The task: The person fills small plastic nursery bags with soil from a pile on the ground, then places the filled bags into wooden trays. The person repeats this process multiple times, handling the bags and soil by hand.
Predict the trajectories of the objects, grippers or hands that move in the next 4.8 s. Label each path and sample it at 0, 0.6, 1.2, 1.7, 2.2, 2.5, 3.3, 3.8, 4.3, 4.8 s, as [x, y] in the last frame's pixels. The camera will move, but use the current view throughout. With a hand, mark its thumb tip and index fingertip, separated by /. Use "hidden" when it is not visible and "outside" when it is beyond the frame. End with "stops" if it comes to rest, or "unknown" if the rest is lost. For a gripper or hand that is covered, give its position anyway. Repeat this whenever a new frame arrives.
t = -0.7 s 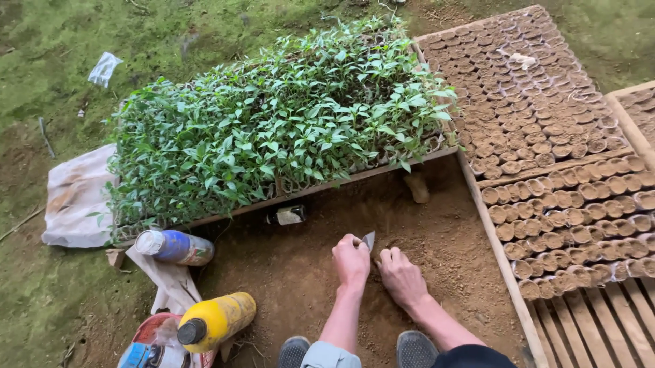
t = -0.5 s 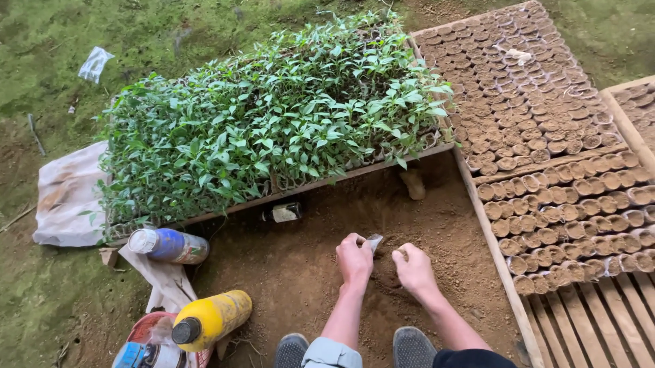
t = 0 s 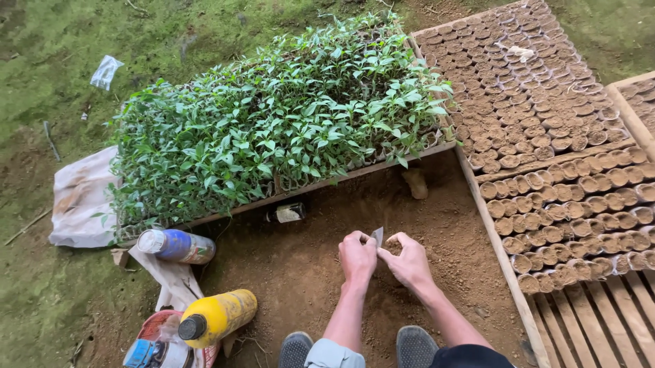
small clear plastic nursery bag: [377, 238] [377, 240] [372, 239] [372, 237] [371, 238] [370, 241] [381, 251] [379, 238] [367, 235] [370, 234]
left hand: [370, 244]/[374, 247] [371, 248]/[373, 251] [374, 247]/[376, 249] [377, 248]/[382, 249] [377, 248]/[381, 248] [372, 246]/[377, 248] [362, 243]/[371, 253] [372, 233]/[378, 227] [354, 228]/[367, 221] [356, 227]/[367, 220]
right hand: [375, 254]/[385, 247] [372, 244]/[375, 244] [384, 245]/[384, 242] [390, 240]/[384, 231] [390, 243]/[380, 230] [389, 249]/[380, 230] [387, 246]/[385, 246] [404, 246]/[409, 228] [421, 299]/[402, 275] [405, 258]/[397, 251]

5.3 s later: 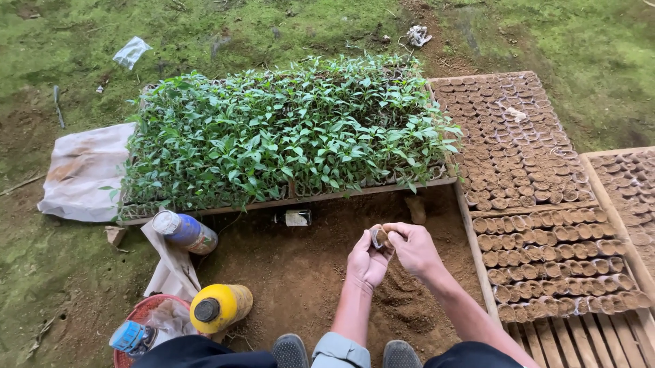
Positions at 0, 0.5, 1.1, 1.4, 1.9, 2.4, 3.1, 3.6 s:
small clear plastic nursery bag: [378, 237] [377, 238] [370, 247] [365, 245] [371, 237] [381, 239] [375, 236] [377, 234]
left hand: [365, 229]/[376, 226] [365, 230]/[377, 225] [360, 236]/[370, 233] [353, 235]/[364, 233] [360, 232]/[372, 227] [370, 229]/[375, 223] [364, 232]/[374, 225] [365, 227]/[380, 219]
right hand: [388, 236]/[377, 228] [382, 248]/[382, 233] [406, 253]/[411, 241] [369, 281]/[370, 259] [428, 308]/[417, 290] [401, 239]/[395, 232] [396, 285]/[402, 257] [432, 319]/[430, 307]

